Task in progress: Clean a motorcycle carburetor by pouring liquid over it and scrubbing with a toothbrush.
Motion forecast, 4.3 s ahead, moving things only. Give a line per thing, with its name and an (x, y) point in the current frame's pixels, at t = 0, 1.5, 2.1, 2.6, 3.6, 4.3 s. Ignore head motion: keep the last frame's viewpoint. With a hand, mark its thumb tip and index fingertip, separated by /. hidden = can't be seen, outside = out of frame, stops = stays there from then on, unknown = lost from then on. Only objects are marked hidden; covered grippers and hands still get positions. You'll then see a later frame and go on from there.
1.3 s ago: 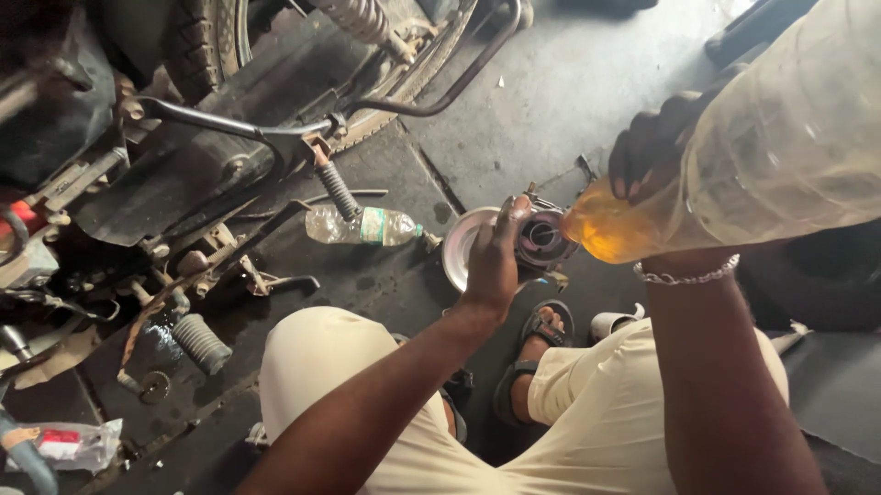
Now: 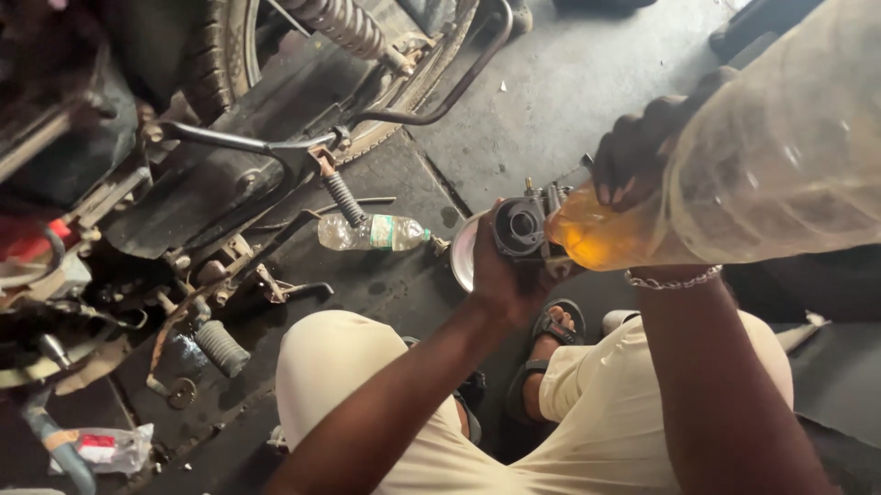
metal carburetor: (524, 231) (524, 231) (516, 230) (525, 227) (516, 217) (532, 212)
orange-capped plastic bottle of amber liquid: (750, 172) (852, 161) (770, 224) (839, 199) (851, 135) (845, 118)
left hand: (496, 203)/(546, 202) (481, 194)/(563, 193) (477, 189)/(557, 191) (486, 201)/(561, 203) (476, 188)/(524, 196) (482, 208)/(543, 153)
right hand: (738, 133)/(688, 153) (835, 144)/(766, 144) (839, 169)/(764, 164) (860, 172)/(782, 149) (851, 159)/(759, 134) outside/(803, 97)

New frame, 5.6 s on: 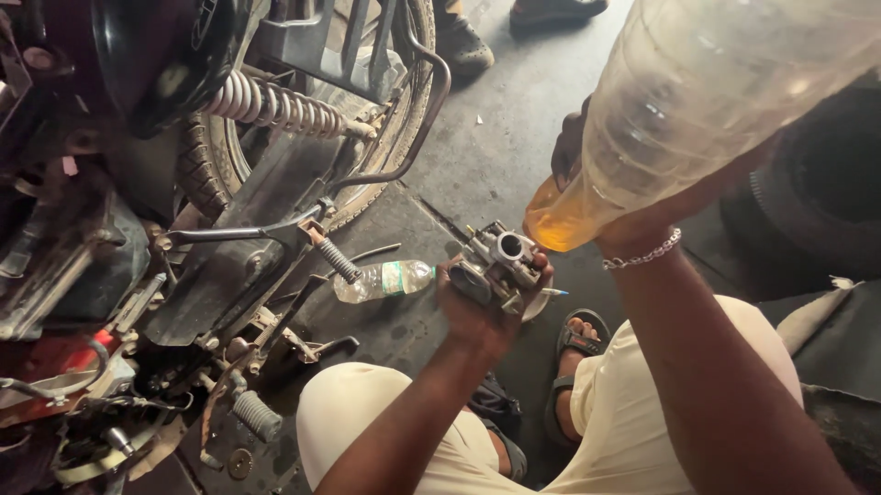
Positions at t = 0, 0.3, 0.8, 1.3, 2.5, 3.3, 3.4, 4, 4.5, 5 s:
metal carburetor: (496, 264) (490, 243) (493, 239) (489, 242) (488, 245) (484, 240) (483, 239) (481, 242) (491, 245) (493, 245)
orange-capped plastic bottle of amber liquid: (681, 103) (672, 100) (677, 126) (658, 127) (655, 128) (672, 118) (676, 114) (662, 124) (659, 138) (666, 129)
left hand: (455, 251)/(513, 234) (459, 242)/(481, 213) (488, 250)/(483, 197) (485, 250)/(482, 198) (479, 250)/(480, 200) (461, 251)/(473, 197) (457, 250)/(471, 197) (455, 253)/(466, 198) (515, 259)/(481, 204) (517, 261)/(480, 199)
right hand: (683, 144)/(638, 141) (700, 202)/(655, 189) (723, 268)/(678, 246) (725, 155)/(668, 123) (748, 155)/(707, 92) (748, 269)/(684, 219) (745, 276)/(678, 226) (748, 158)/(633, 116) (737, 152)/(617, 125) (718, 177)/(632, 153)

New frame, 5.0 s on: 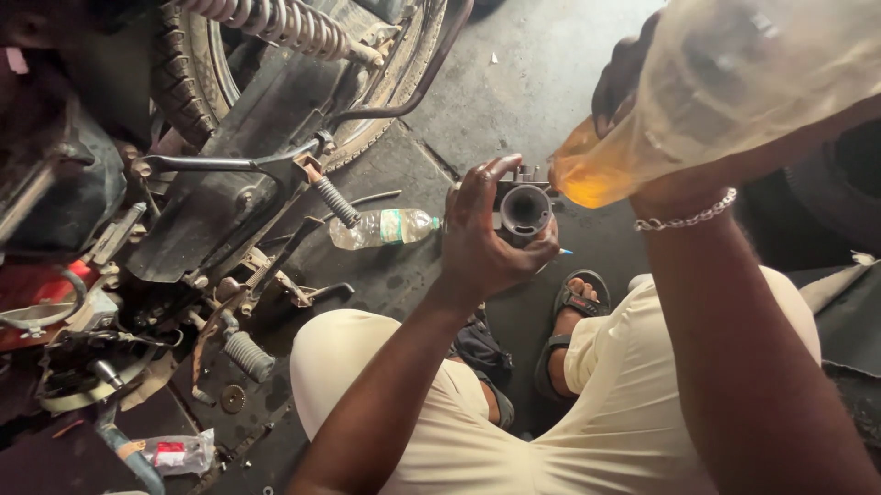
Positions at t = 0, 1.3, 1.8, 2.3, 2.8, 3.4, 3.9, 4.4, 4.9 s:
metal carburetor: (523, 208) (510, 202) (530, 208) (543, 219) (548, 218) (550, 222) (539, 212) (534, 210) (517, 189)
orange-capped plastic bottle of amber liquid: (723, 89) (702, 94) (767, 100) (771, 109) (776, 94) (750, 98) (766, 89) (780, 71) (784, 80)
left hand: (546, 227)/(514, 156) (544, 219)/(491, 157) (559, 251)/(531, 191) (563, 252)/(517, 181) (556, 252)/(534, 196) (566, 251)/(538, 208) (553, 246)/(519, 200) (548, 245)/(529, 206) (529, 234)/(528, 206)
right hand: (773, 147)/(680, 115) (739, 78)/(655, 103) (853, 83)/(732, 51) (824, 77)/(691, 68) (824, 68)/(713, 70) (840, 104)/(756, 49) (855, 68)/(744, 43) (866, 77)/(744, 17) (852, 79)/(723, 44)

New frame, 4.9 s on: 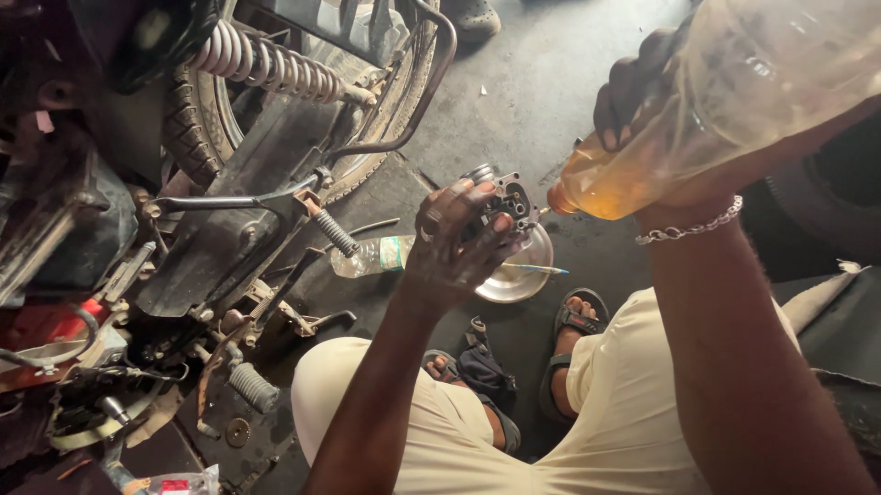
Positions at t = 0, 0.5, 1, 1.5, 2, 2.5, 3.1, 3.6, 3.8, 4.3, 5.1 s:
metal carburetor: (502, 206) (498, 210) (497, 211) (508, 218) (512, 219) (500, 224) (513, 218) (496, 217) (504, 216) (513, 223) (503, 222)
orange-capped plastic bottle of amber liquid: (743, 96) (712, 97) (714, 102) (722, 97) (719, 91) (701, 98) (716, 93) (674, 102) (690, 108) (720, 101) (700, 89)
left hand: (517, 249)/(512, 223) (509, 246)/(513, 222) (510, 248)/(504, 216) (514, 257)/(505, 223) (514, 261)/(504, 230) (524, 258)/(500, 257) (526, 255)/(507, 245) (525, 250)/(515, 239) (524, 256)/(506, 231) (525, 265)/(507, 238) (500, 235)/(544, 255)
right hand: (805, 93)/(685, 66) (780, 109)/(660, 84) (751, 114)/(633, 83) (797, 129)/(679, 82) (781, 145)/(685, 97) (751, 139)/(672, 95) (765, 137)/(693, 87) (731, 204)/(682, 156) (749, 227)/(702, 175) (793, 165)/(745, 97) (781, 100)/(692, 46)

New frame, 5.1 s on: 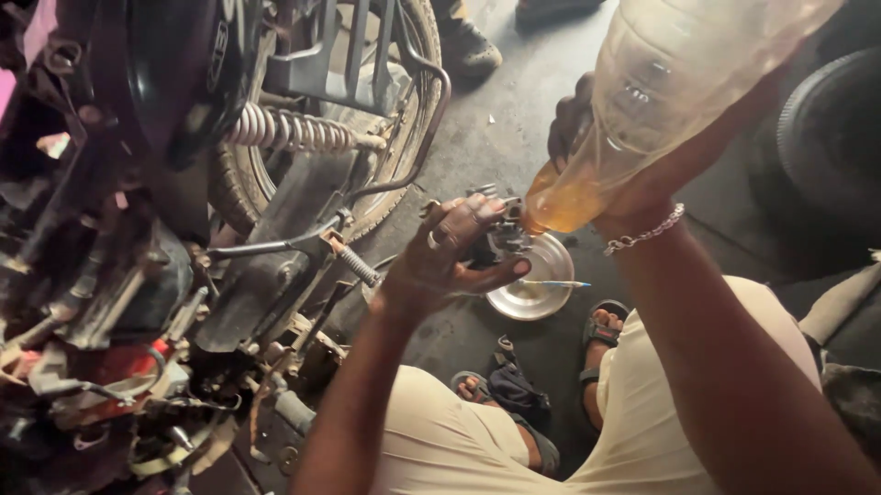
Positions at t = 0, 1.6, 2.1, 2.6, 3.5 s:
metal carburetor: (493, 231) (474, 231) (513, 280) (493, 259) (473, 235)
orange-capped plastic bottle of amber liquid: (668, 89) hidden hidden (629, 126) (591, 242)
left hand: (495, 243)/(528, 258) (485, 233)/(450, 183) (525, 268)/(480, 246) (508, 250)/(466, 219) (480, 228)/(442, 206)

